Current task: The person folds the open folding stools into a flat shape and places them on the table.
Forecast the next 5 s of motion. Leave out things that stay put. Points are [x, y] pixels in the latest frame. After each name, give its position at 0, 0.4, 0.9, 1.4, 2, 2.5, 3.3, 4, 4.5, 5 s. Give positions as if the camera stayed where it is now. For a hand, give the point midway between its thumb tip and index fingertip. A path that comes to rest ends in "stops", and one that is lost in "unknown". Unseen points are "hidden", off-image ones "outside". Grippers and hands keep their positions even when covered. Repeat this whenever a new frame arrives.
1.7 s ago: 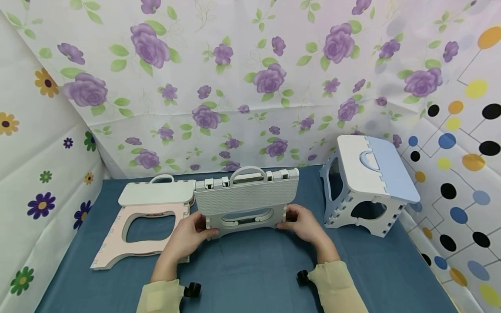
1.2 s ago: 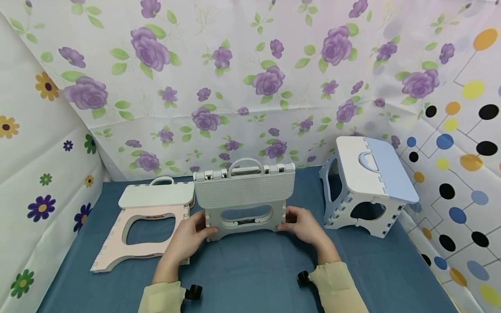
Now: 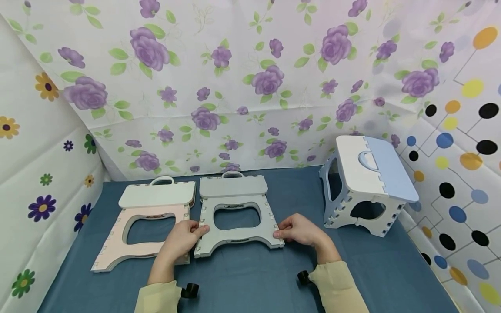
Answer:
blue and white folding stool: [367, 186] [367, 186] [367, 186] [367, 186] [367, 186] [367, 186] [367, 186] [367, 186] [346, 188] [340, 188]
left hand: [203, 230] [202, 225] [198, 216] [199, 215] [199, 215] [200, 213] [203, 210] [204, 210] [205, 210] [211, 212]
right hand: [272, 233] [273, 235] [271, 234] [270, 233] [270, 232] [285, 215] [394, 215] [400, 210] [375, 210] [372, 196]

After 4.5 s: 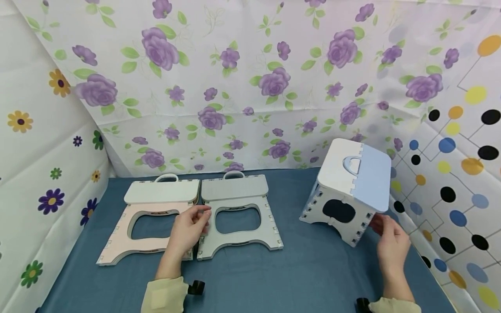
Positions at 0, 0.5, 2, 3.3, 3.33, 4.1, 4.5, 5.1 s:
left hand: [209, 208] [215, 210] [219, 211] [222, 211] [222, 211] [256, 215] [284, 217] [299, 221]
right hand: [376, 212] [374, 198] [366, 186] [376, 204] [375, 204] [367, 209] [361, 214] [353, 219]

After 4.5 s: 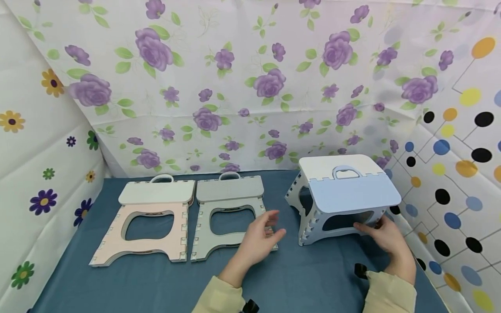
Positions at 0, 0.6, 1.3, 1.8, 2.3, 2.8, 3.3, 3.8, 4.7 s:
left hand: [278, 218] [294, 222] stops
right hand: [356, 216] [349, 220] stops

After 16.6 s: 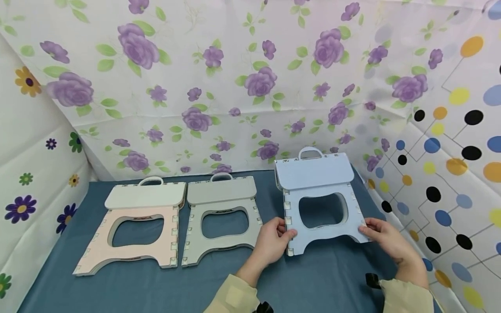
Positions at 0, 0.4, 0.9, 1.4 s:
blue and white folding stool: [319, 201] [315, 209] stops

